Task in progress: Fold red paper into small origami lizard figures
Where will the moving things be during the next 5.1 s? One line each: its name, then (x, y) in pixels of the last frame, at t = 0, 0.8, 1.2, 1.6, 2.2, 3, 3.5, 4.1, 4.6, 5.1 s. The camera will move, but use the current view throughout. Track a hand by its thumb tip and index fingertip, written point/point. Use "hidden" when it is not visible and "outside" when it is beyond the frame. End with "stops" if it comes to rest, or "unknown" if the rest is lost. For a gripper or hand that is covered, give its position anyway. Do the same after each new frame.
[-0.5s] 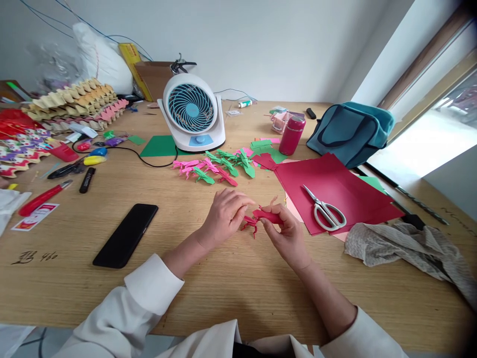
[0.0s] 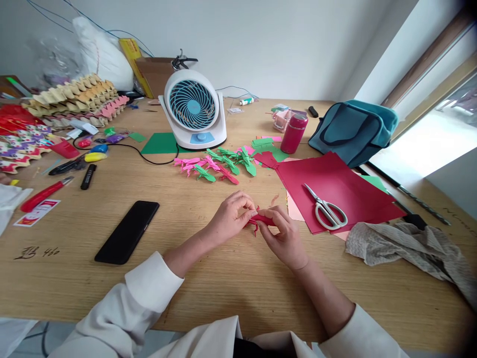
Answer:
red origami lizard: (260, 219) (262, 213) (262, 208) (262, 209) (262, 211) stops
left hand: (257, 211)/(254, 216) (253, 223)/(254, 219) (252, 212)/(253, 207) (254, 211)/(254, 206) (253, 213)/(255, 208) (254, 214)/(257, 210) stops
right hand: (260, 222)/(256, 215) (266, 215)/(261, 209) (268, 212)/(265, 207) (267, 213)/(264, 209) (266, 215)/(261, 209) (264, 216)/(262, 212) (263, 216)/(264, 213) stops

